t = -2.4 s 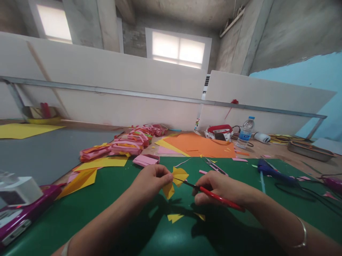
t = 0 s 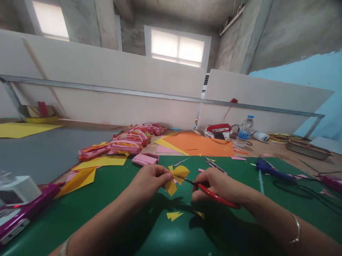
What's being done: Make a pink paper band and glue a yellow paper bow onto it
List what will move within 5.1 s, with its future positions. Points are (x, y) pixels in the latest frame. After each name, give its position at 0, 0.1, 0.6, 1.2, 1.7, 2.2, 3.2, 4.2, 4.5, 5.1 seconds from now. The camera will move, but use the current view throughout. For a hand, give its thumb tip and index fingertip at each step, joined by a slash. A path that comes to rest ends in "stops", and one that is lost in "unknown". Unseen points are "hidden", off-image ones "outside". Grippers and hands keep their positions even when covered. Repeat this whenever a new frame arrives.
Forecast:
left hand: (178, 175)/(173, 186) (178, 175)/(173, 185) (177, 175)/(173, 185) (177, 176)/(176, 178) (179, 178)/(179, 173) (178, 178)/(179, 173) (176, 175)/(170, 164) (178, 174)/(177, 172) stops
right hand: (192, 201)/(201, 200) (192, 202)/(201, 200) (193, 202)/(202, 202) (194, 200)/(206, 202) (192, 198)/(204, 201) (192, 201)/(206, 201) (189, 197)/(193, 196) (192, 199)/(205, 200) stops

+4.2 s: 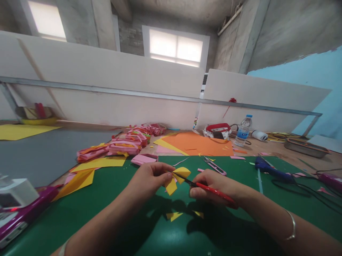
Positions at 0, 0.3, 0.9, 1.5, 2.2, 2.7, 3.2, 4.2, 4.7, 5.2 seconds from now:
red-handled scissors: (203, 188) (204, 188) (205, 190) (206, 190) (205, 172) (199, 176) (201, 175) (202, 176) (230, 152) (224, 154)
yellow paper bow cutout: (177, 178) (177, 179) (177, 179) (177, 179) (178, 173) (183, 177) (183, 179) (171, 166) (164, 156) (163, 153)
left hand: (177, 175)/(176, 172) (177, 176)/(177, 173) (177, 176)/(177, 173) (176, 176)/(176, 173) (179, 172)/(175, 172) (182, 177)/(180, 177) (185, 180)/(181, 186) (172, 165)/(170, 168) (165, 159)/(162, 156) (166, 149)/(164, 151)
right hand: (191, 199)/(205, 200) (190, 203)/(205, 200) (189, 201)/(206, 197) (190, 201)/(205, 199) (186, 184)/(190, 168) (183, 184)/(185, 168) (188, 184)/(185, 170) (187, 181)/(186, 172) (218, 161)/(214, 150) (219, 152)/(219, 149)

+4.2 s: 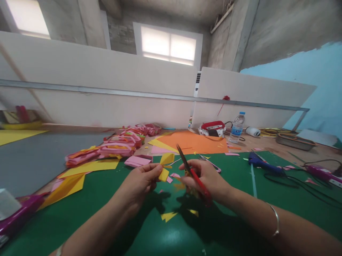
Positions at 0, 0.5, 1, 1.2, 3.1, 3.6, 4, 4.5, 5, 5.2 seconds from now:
red-handled scissors: (194, 175) (222, 149) (218, 152) (224, 154) stops
yellow paper bow cutout: (165, 166) (157, 157) (155, 154) (155, 154) (174, 178) (175, 183) (172, 182) (177, 183) (174, 183) (174, 183)
left hand: (166, 165)/(164, 168) (158, 159)/(155, 156) (158, 150)/(157, 151) (154, 156)/(154, 153) (175, 174)/(172, 178) (183, 183)/(181, 186) (179, 190)/(183, 177) (182, 185)/(182, 186) stops
right hand: (181, 180)/(181, 172) (212, 158)/(208, 148) (214, 150)/(214, 147) (196, 160)/(195, 155) (184, 174)/(179, 167) (182, 178)/(178, 170) (183, 176)/(180, 169) (185, 175)/(181, 169) (176, 192)/(181, 158) (176, 196)/(178, 160)

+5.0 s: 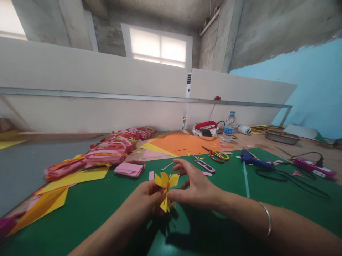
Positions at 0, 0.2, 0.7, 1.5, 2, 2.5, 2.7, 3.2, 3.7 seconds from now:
yellow paper bow cutout: (166, 189) (166, 190) (167, 191) (169, 193) (169, 195) (173, 194) (173, 193) (175, 185) (174, 185)
yellow paper cutout piece: hidden hidden hidden hidden hidden hidden (159, 201) (153, 199) (107, 207)
left hand: (174, 193)/(174, 191) (175, 192)/(174, 192) (176, 194)/(175, 193) (178, 198)/(178, 196) (174, 205)/(178, 197) unknown
right hand: (168, 199)/(173, 162) (169, 203)/(171, 165) (175, 195)/(169, 171) (179, 190)/(170, 176) (177, 189)/(170, 187) (176, 188)/(170, 181) (177, 188)/(171, 179) (181, 182)/(176, 174) (180, 182)/(176, 175)

